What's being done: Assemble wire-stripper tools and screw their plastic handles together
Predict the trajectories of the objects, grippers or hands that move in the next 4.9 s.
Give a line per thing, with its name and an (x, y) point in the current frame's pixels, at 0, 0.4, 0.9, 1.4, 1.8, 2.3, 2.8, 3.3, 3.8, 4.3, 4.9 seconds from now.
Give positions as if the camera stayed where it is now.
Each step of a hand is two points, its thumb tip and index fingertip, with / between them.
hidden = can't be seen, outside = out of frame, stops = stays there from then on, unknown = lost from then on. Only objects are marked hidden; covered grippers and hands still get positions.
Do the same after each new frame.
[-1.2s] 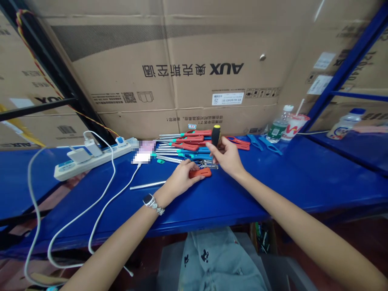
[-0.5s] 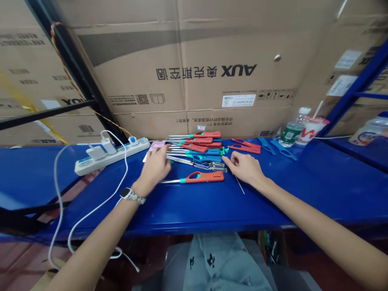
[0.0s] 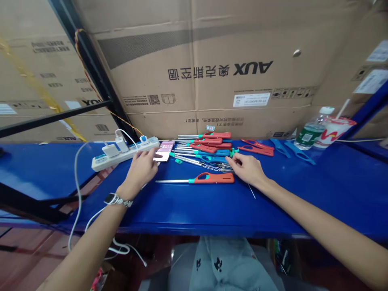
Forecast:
orange long-nozzle lighter tool: (200, 179) (200, 179) (200, 179) (200, 179) (204, 178) (205, 167) (202, 163) (201, 143) (202, 131) stops
left hand: (155, 161)/(162, 149) (155, 165)/(162, 155) (152, 163)/(159, 152) (164, 158)/(172, 149) (218, 186)/(218, 178) (210, 171)/(217, 166) (214, 165)/(217, 161) (210, 146)/(211, 146) (203, 131)/(208, 130) (210, 131)/(215, 130) (245, 149)/(251, 147)
right hand: (226, 159)/(236, 167) (225, 160)/(234, 169) (225, 160)/(233, 169) (230, 158)/(238, 168) (221, 180)/(223, 175) (224, 174)/(224, 170) (229, 167)/(224, 165) (225, 150)/(217, 144) (221, 132)/(216, 129) (233, 133)/(227, 130) (262, 155)/(257, 148)

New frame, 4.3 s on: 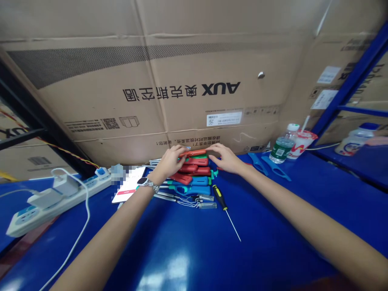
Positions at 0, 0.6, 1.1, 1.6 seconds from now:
red plastic handle half: hidden (238, 162) (246, 157) (258, 152)
red plastic handle half: (237, 173) (237, 173) (237, 173) (248, 163)
left hand: (185, 155)/(191, 152) (226, 170)/(231, 167) (226, 157)/(233, 149) (239, 164)/(243, 164)
right hand: (211, 155)/(204, 151) (242, 175)/(237, 167) (253, 162)/(247, 162) (262, 155)/(257, 156)

